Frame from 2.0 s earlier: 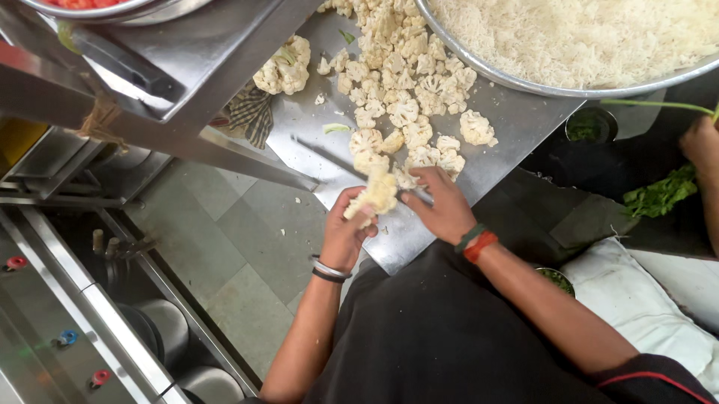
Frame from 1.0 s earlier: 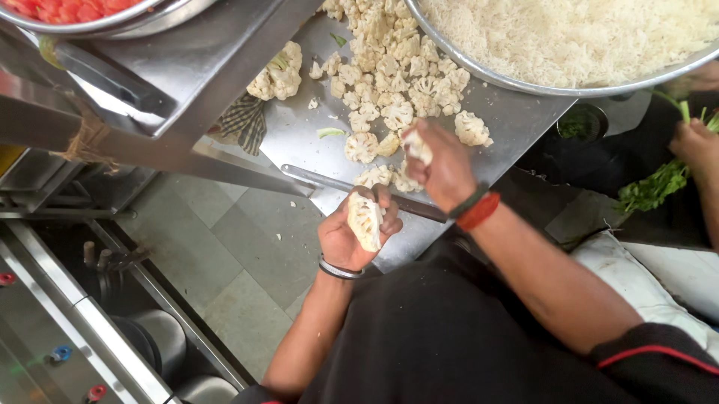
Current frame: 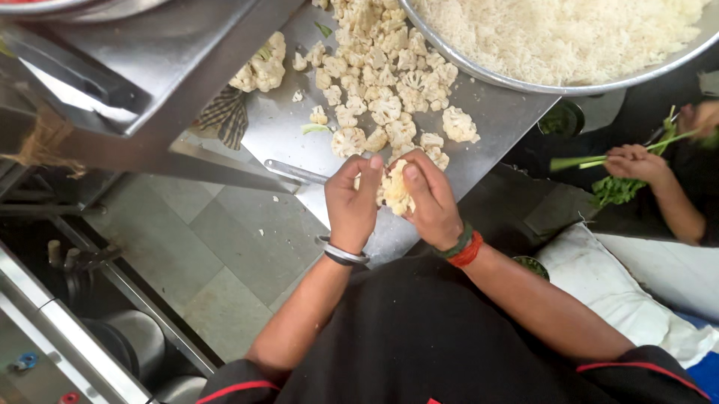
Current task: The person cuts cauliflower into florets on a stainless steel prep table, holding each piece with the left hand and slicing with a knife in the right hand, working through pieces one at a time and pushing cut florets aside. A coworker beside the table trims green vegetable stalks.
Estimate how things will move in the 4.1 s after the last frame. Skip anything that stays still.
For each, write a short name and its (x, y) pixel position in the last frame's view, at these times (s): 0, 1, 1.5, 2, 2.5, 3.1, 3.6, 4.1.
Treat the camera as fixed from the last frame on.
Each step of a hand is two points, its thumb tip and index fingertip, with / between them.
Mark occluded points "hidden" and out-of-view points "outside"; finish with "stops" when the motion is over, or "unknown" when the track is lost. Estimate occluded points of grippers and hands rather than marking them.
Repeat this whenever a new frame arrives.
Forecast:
long knife with dark handle: (320, 180) (320, 180) (320, 180) (320, 180) (320, 180) (320, 180) (320, 180) (371, 199)
large cauliflower chunk: (395, 187) (375, 183) (379, 194) (395, 71) hidden hidden hidden hidden
cauliflower floret: hidden (406, 157) (406, 157) (366, 137) (383, 145) (373, 124) hidden hidden
left hand: (375, 162)/(381, 179) (387, 181)/(380, 167) (369, 174)/(375, 170) (344, 117)/(368, 118) (374, 134)/(376, 145) (337, 109)/(358, 112) (349, 147)/(338, 135) (362, 178)/(350, 154)
right hand: (411, 167)/(394, 178) (380, 206)/(390, 179) (370, 208)/(380, 183) (395, 67)/(398, 66) (372, 160)/(377, 133) (373, 125)/(393, 104) (386, 186)/(391, 176) (411, 230)/(412, 215)

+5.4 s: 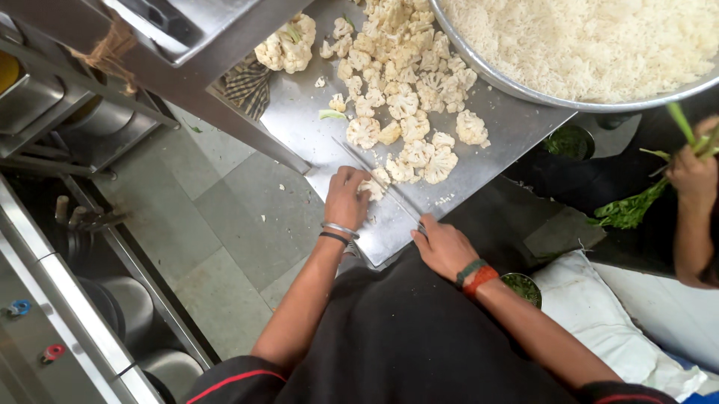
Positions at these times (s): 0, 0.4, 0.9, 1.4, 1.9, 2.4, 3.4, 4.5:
long knife with dark handle: (388, 191) (401, 208) (439, 188) (467, 157) (482, 113) (628, 105) outside outside
cauliflower piece: (373, 187) (362, 186) (366, 183) (384, 166) (422, 182) (465, 189) (582, 232) (575, 253)
left hand: (367, 194)/(368, 178) (360, 191)/(356, 178) (359, 196)/(370, 170) (381, 182)/(374, 161) (418, 205)/(407, 181) (450, 207)/(446, 189) (547, 241)/(558, 216) (549, 262)/(574, 244)
right hand: (415, 232)/(427, 228) (437, 252)/(449, 248) (449, 244)/(456, 256) (455, 240)/(451, 247) (454, 256)/(449, 259) (476, 246)/(468, 247) (637, 315)/(612, 300) (571, 272)/(600, 282)

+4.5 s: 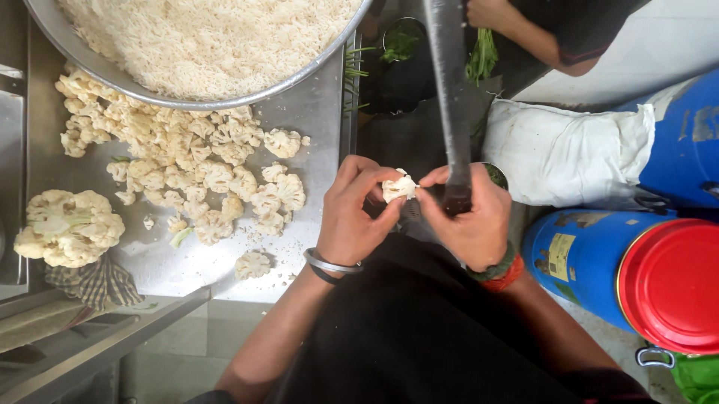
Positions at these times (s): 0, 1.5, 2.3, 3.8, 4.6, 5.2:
long knife with dark handle: (452, 90) (296, 230) (325, 225) (311, 231) (283, 244) (327, 189)
cauliflower piece: (398, 186) (270, 240) (270, 235) hidden hidden hidden
left hand: (401, 199)/(398, 174) (275, 241)/(266, 240) (268, 238)/(261, 237) (247, 265)/(230, 262) (257, 261)/(244, 257) (295, 221)/(265, 216)
right hand: (421, 191)/(442, 180) (347, 240)/(353, 229) (383, 233)/(388, 222) (369, 236)/(373, 226) (335, 249)/(338, 238) (378, 215)/(387, 212)

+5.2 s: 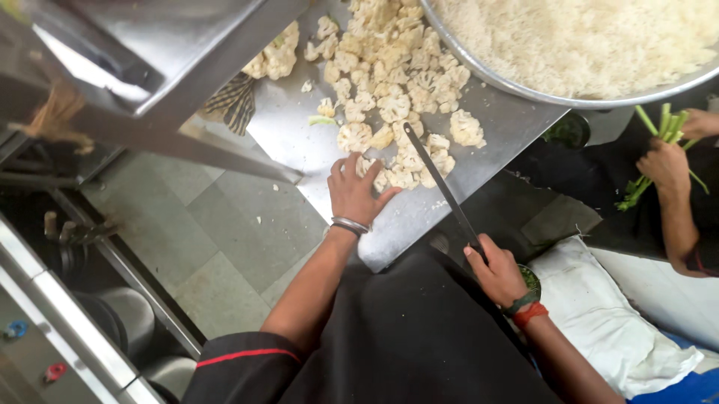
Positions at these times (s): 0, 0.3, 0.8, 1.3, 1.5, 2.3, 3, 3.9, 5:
long knife with dark handle: (445, 193) (455, 193) (462, 178) (418, 198) (397, 205) (401, 215) (401, 189) (546, 165) (384, 192)
handful of cut florets: (368, 171) (366, 174) (366, 39) hidden hidden hidden hidden hidden hidden
small cauliflower piece: hidden (401, 162) (401, 162) (383, 163) (359, 183) (349, 184) hidden hidden hidden
round cauliflower floret: (355, 137) (355, 137) (355, 137) (355, 137) (355, 137) (358, 136) (352, 199) (422, 305) (360, 191)
left hand: (396, 192)/(379, 167) (371, 188)/(374, 172) (368, 22)/(335, 2) (368, 172)/(367, 156) (357, 188)/(352, 178) (348, 141)/(336, 127) (364, 197)/(351, 164) (418, 258)/(412, 236) (362, 190)/(359, 178)
right hand: (468, 249)/(474, 253) (471, 251)/(476, 255) (470, 241)/(475, 250) (450, 256)/(456, 255) (431, 251)/(442, 246) (451, 274)/(460, 269) (426, 242)/(434, 242) (433, 249)/(471, 224) (416, 238)/(427, 234)

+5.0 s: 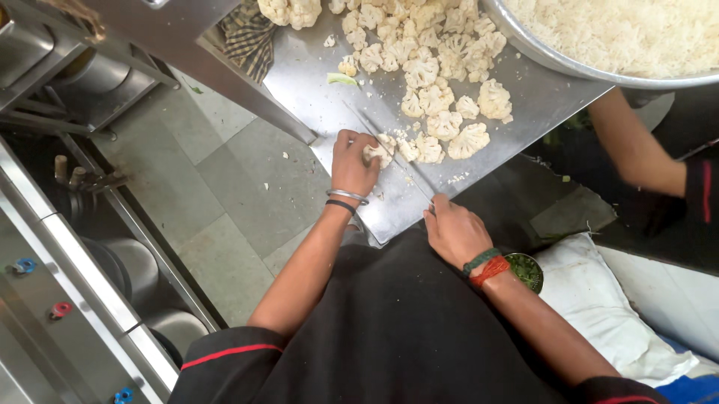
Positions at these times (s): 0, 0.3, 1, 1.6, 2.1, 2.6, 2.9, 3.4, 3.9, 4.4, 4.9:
long knife with dark handle: (399, 163) (406, 176) (378, 146) (389, 159) (405, 186) (410, 188) (418, 144) (427, 115) (447, 110) (480, 146) (464, 144)
round cauliflower floret: (379, 151) (375, 147) (380, 151) (372, 160) (370, 160) (370, 159) (394, 173) (401, 188) (345, 145) hidden hidden
left hand: (376, 160)/(375, 146) (366, 150)/(364, 140) (369, 156)/(367, 150) (376, 167)/(369, 155) (372, 164)/(368, 154) (360, 160)/(358, 148) (379, 176)/(374, 159) (397, 188)/(391, 168) (348, 147)/(338, 143) (407, 155)/(390, 122) (398, 132)/(393, 105)
right hand: (427, 213)/(438, 210) (429, 223)/(442, 220) (406, 202)/(418, 198) (419, 213)/(430, 209) (434, 229)/(444, 224) (442, 233)/(453, 230) (431, 218)/(440, 217) (434, 211)/(444, 211) (447, 203)/(457, 206) (466, 216)/(475, 220) (458, 202)/(467, 206)

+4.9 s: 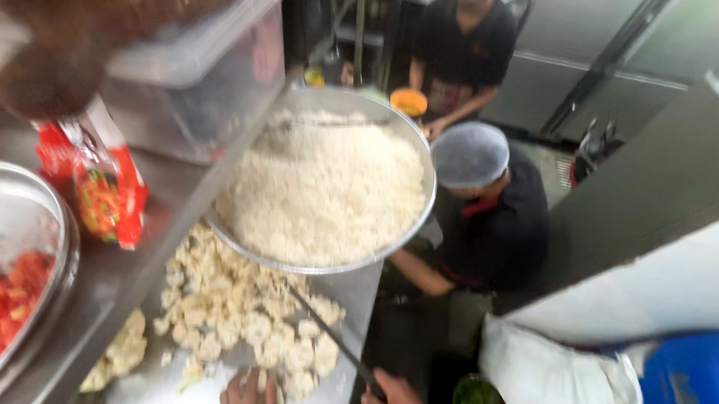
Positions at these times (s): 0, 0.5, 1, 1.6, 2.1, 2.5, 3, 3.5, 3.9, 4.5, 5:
long knife with dark handle: (335, 337) (340, 327) (350, 319) (347, 327) (321, 387) (300, 391) (303, 397) (328, 393) (307, 388) (310, 366) (298, 388)
handful of cut florets: (265, 379) (255, 385) (190, 259) hidden hidden hidden hidden hidden hidden hidden hidden
cauliflower floret: hidden hidden hidden (265, 324) (253, 399) (253, 401) (265, 393) (254, 398) outside outside outside
left hand: (278, 368)/(259, 350) (272, 376)/(255, 369) (201, 264)/(173, 261) (265, 335)/(265, 305) outside/(250, 386) outside/(242, 401) outside/(257, 399) outside/(239, 401) outside outside outside
right hand: (365, 389)/(375, 384) (364, 390)/(373, 386) (376, 385)/(385, 385) (374, 386)/(383, 385) outside outside outside outside outside outside outside

